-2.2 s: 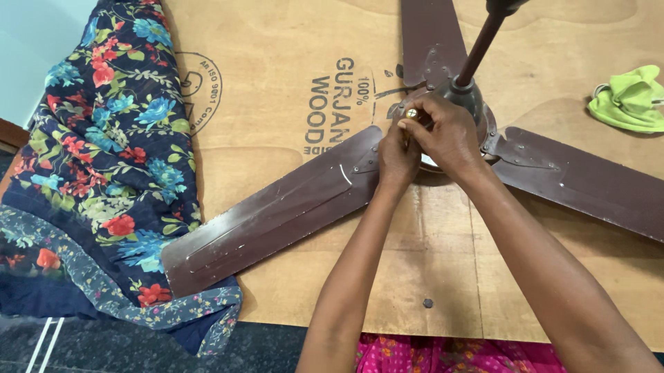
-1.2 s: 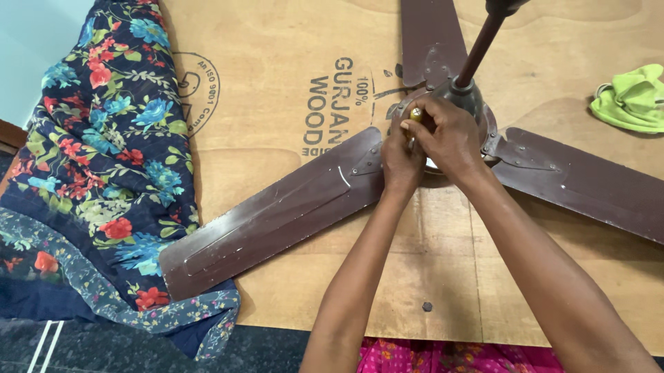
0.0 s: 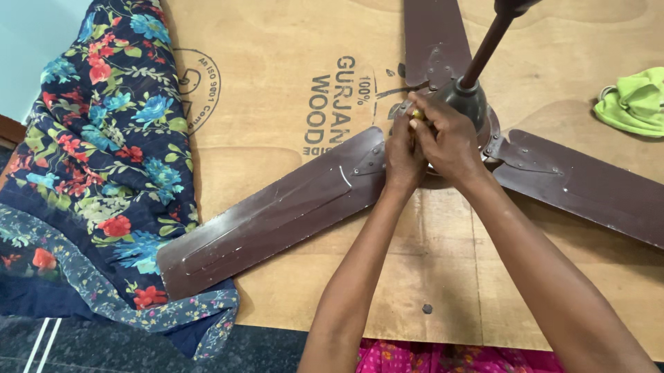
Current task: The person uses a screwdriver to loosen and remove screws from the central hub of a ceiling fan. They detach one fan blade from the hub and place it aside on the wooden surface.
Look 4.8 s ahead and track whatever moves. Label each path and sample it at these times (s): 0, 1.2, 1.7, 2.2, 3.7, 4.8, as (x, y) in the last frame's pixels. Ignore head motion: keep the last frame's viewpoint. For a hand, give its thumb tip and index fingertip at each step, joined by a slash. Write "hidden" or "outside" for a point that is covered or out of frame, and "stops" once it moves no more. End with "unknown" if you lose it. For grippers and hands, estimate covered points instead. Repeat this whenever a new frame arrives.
left hand: (424, 126)/(414, 107) (420, 131)/(418, 124) (414, 138)/(402, 115) (416, 145)/(401, 118) (412, 137)/(410, 122) (397, 150)/(401, 120)
right hand: (411, 120)/(413, 94) (407, 122)/(416, 109) (406, 128)/(413, 107) (409, 129)/(423, 126) (422, 117)/(432, 99) (411, 128)/(424, 119)

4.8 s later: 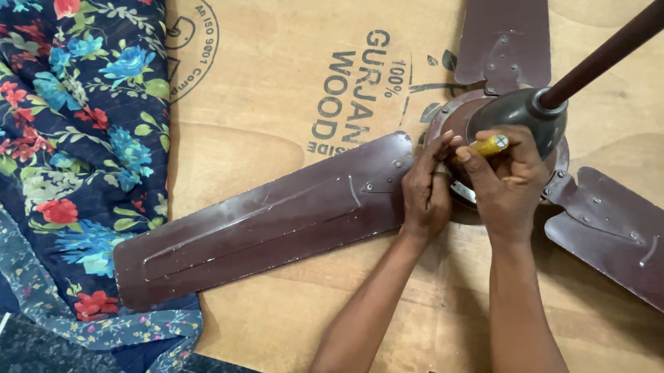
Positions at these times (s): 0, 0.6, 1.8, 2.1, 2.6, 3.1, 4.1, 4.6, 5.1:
yellow-handled screwdriver: (477, 151) (478, 156) (470, 150) (465, 149) (462, 149) (466, 151) (464, 150) (462, 149) (467, 151)
left hand: (434, 171)/(447, 133) (463, 167)/(450, 136) (457, 162)/(455, 145) (457, 159)/(451, 149) (455, 158)/(451, 149) (457, 159)/(454, 144) (461, 159)/(455, 140) (456, 156)/(454, 141) (458, 158)/(460, 143)
right hand: (461, 149)/(481, 140) (467, 146)/(488, 132) (476, 147)/(494, 122) (471, 150)/(489, 125) (470, 153)/(491, 125) (470, 146)/(493, 127) (470, 148)/(488, 127) (468, 149)/(496, 123) (469, 147)/(485, 129)

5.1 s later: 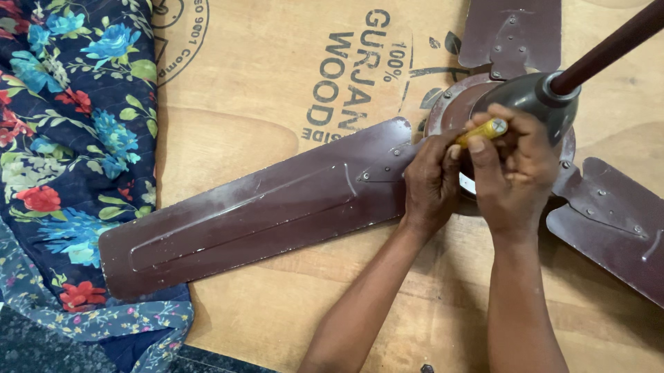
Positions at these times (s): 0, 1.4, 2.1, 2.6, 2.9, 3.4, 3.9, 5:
yellow-handled screwdriver: (471, 138) (464, 133) (476, 136) (487, 133) (468, 136) (472, 115) (464, 116) (467, 107)
left hand: (461, 145)/(464, 129) (458, 147)/(456, 130) (464, 145)/(463, 127) (424, 148)/(425, 111) (436, 165)/(430, 123) (442, 173)/(429, 132) (442, 174)/(432, 136) (454, 132)/(452, 113)
right hand: (474, 133)/(491, 114) (464, 148)/(503, 105) (475, 132)/(497, 105) (497, 125)/(516, 100) (470, 128)/(485, 106) (477, 100)/(499, 88) (470, 98)/(484, 81) (468, 91)/(481, 68)

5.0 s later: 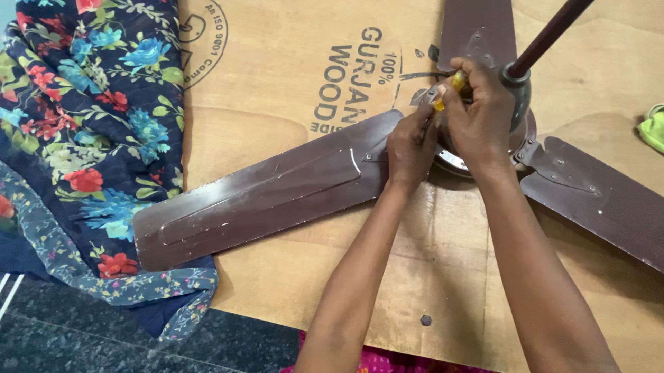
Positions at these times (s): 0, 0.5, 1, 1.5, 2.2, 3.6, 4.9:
yellow-handled screwdriver: (443, 99) (443, 99) (450, 98) (445, 91) (447, 84) (449, 79) (448, 85)
left hand: (435, 122)/(432, 106) (432, 114)/(433, 102) (436, 115)/(435, 104) (442, 105)/(437, 94) (447, 93)/(440, 83) stops
right hand: (442, 84)/(450, 66) (441, 84)/(450, 62) (451, 74)/(469, 63) (442, 86)/(454, 53) (443, 81)/(453, 60) (447, 78)/(458, 55) (446, 80)/(452, 60)

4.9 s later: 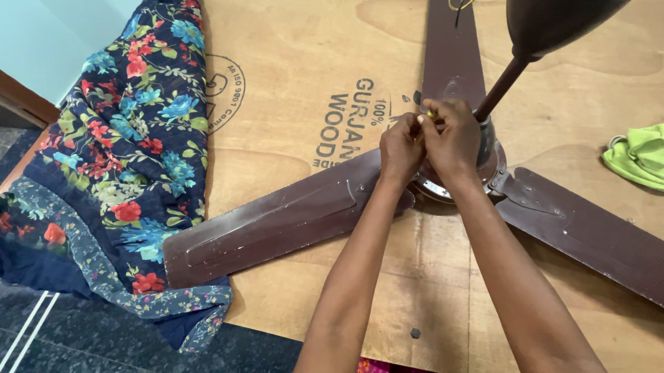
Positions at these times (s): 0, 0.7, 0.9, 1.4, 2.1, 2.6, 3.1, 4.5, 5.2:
left hand: (426, 125)/(421, 121) (427, 125)/(420, 109) (429, 124)/(424, 115) (430, 129)/(423, 108) (430, 123)/(426, 116) (428, 119)/(420, 114) (430, 124)/(425, 118) stops

